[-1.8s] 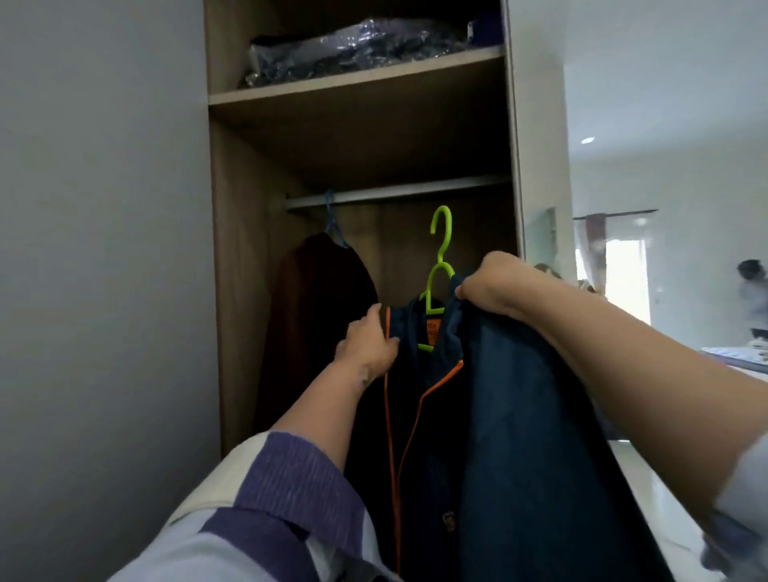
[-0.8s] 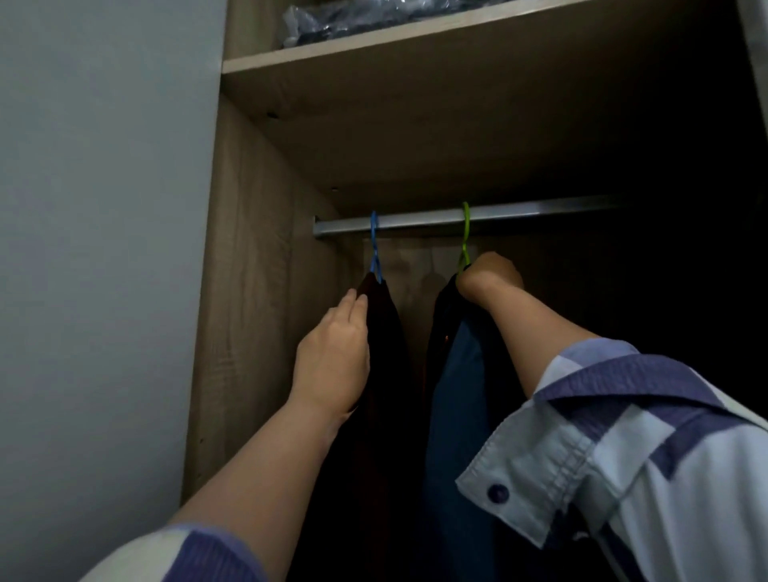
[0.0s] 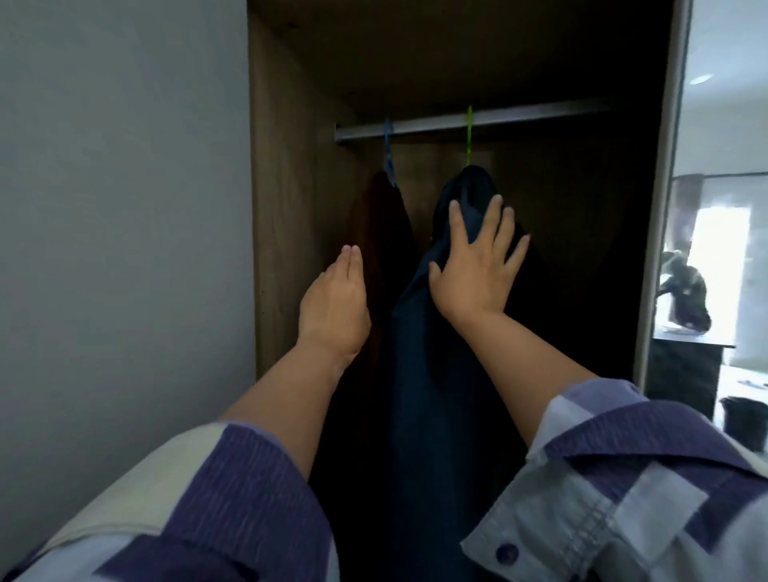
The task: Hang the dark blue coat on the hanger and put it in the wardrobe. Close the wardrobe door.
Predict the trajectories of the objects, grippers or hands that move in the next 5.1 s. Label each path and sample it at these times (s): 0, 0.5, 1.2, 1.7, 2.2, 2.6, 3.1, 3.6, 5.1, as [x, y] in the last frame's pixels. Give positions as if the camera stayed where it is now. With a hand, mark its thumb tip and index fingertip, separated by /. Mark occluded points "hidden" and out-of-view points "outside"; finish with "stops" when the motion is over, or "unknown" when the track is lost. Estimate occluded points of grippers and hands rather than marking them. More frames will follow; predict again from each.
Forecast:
dark blue coat: [444, 384] [520, 390] [520, 390] [520, 390] hidden hidden hidden hidden hidden
white wardrobe door: [126, 240] [126, 240] [52, 291] [161, 355] [381, 326] [402, 318] [392, 335] [336, 350] outside
left hand: [357, 298]/[354, 241] [223, 548]/[207, 454] unknown
right hand: [434, 262]/[458, 198] [342, 453]/[346, 371] unknown

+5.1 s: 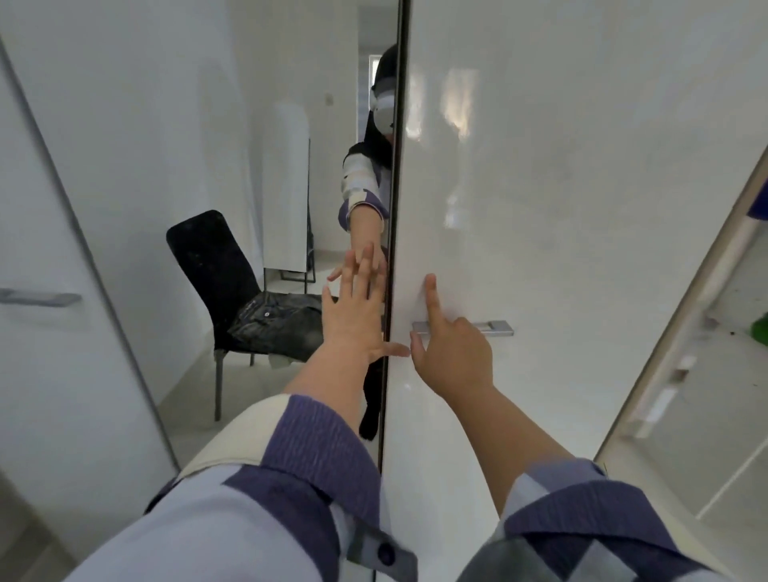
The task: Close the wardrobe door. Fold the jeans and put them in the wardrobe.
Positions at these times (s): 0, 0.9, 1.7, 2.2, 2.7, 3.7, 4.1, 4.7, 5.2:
white wardrobe door: [552, 252] outside outside outside outside hidden hidden hidden hidden
left hand: [408, 347]/[381, 256] outside/[689, 473] outside outside [548, 497]/[520, 387] unknown
right hand: [415, 326]/[438, 270] outside outside outside [619, 481]/[638, 398] unknown

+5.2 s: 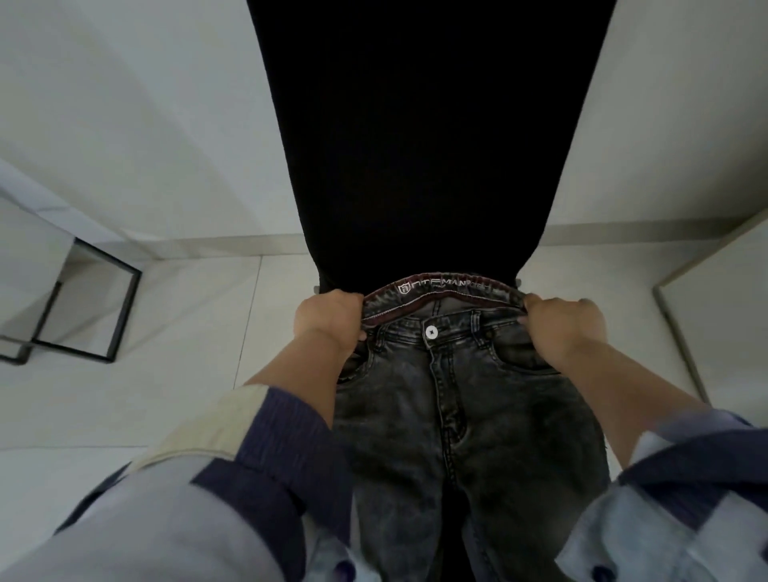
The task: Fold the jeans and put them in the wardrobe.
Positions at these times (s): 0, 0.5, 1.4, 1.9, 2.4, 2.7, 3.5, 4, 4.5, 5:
dark grey jeans: [456, 426] outside hidden hidden hidden hidden hidden hidden hidden outside
left hand: [361, 326]/[353, 306] [418, 377]/[386, 323] unknown
right hand: [534, 310]/[531, 294] outside unknown

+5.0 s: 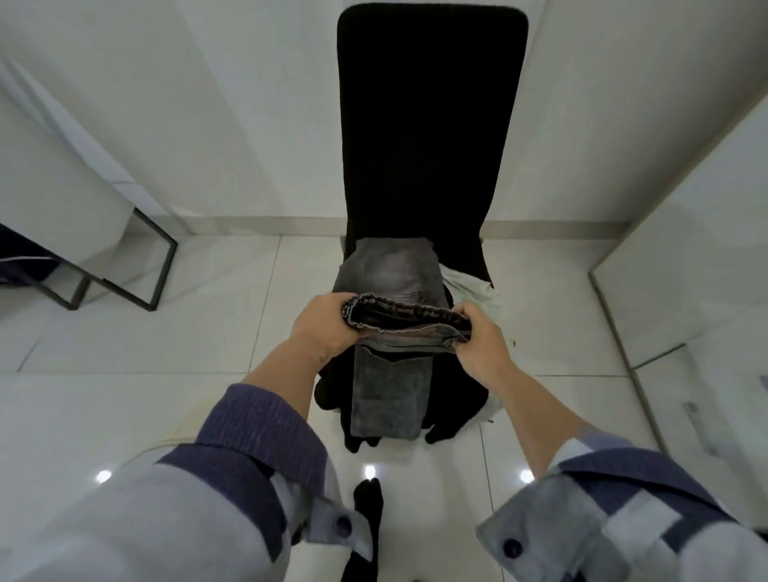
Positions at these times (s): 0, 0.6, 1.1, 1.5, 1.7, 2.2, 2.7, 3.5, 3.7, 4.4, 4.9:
dark grey jeans: [394, 318] [395, 347] [394, 340] [394, 341] [392, 344] [389, 348] [399, 362] outside outside hidden hidden
left hand: [377, 332]/[374, 312] [376, 350]/[379, 327] [386, 302]/[383, 285] [381, 315]/[377, 295] [378, 330]/[356, 308] [367, 355]/[332, 363] [369, 324]/[315, 299] outside outside unknown
right hand: [460, 342]/[448, 324] [434, 383]/[421, 364] [413, 315]/[440, 312] [412, 317]/[425, 319] [412, 327]/[423, 331] [416, 339]/[432, 339] [417, 321]/[445, 296] outside unknown

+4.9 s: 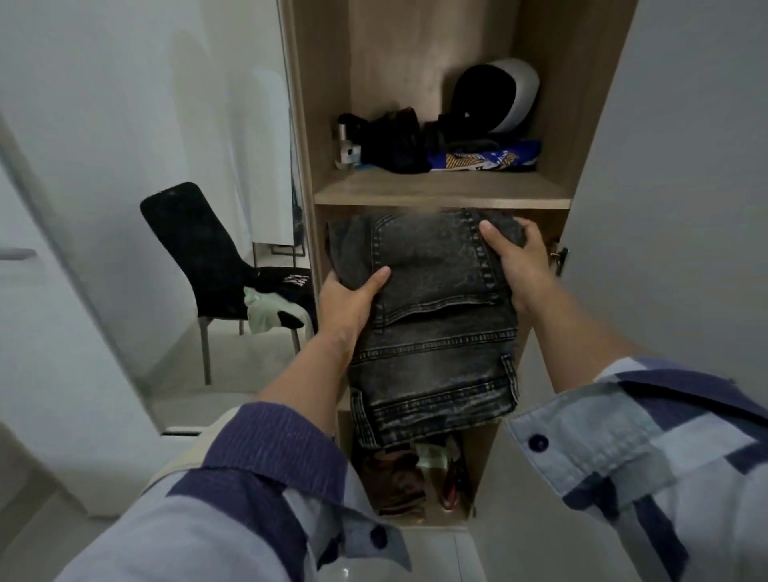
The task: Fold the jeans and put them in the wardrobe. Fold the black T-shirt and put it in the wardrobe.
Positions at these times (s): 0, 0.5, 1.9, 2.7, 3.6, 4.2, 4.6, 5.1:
dark grey jeans: [432, 322] [433, 351] [445, 327] [436, 301] hidden hidden hidden hidden
left hand: [387, 268]/[363, 267] [410, 308]/[398, 319] [434, 327]/[428, 314] [421, 322]/[413, 302] outside unknown
right hand: [479, 224]/[499, 221] [459, 311]/[481, 299] [457, 326]/[462, 316] [447, 314]/[454, 305] [137, 470]/[163, 418] unknown

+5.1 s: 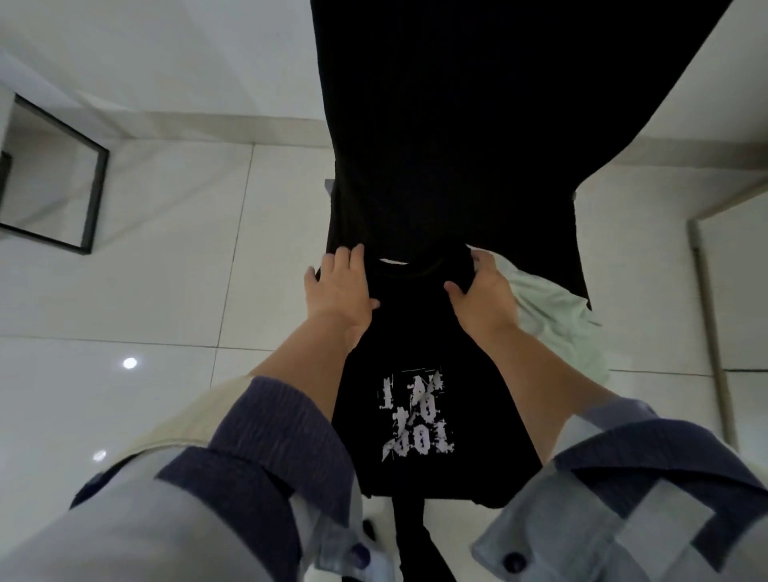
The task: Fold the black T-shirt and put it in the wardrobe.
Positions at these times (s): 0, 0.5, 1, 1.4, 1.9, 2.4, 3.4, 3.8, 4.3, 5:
black printed T-shirt: [420, 384] [421, 382] [453, 463] hidden hidden hidden hidden hidden hidden outside
left hand: [375, 297]/[357, 243] [295, 281]/[324, 277] [436, 578]/[366, 467] unknown
right hand: [451, 280]/[474, 250] [494, 267]/[490, 264] unknown

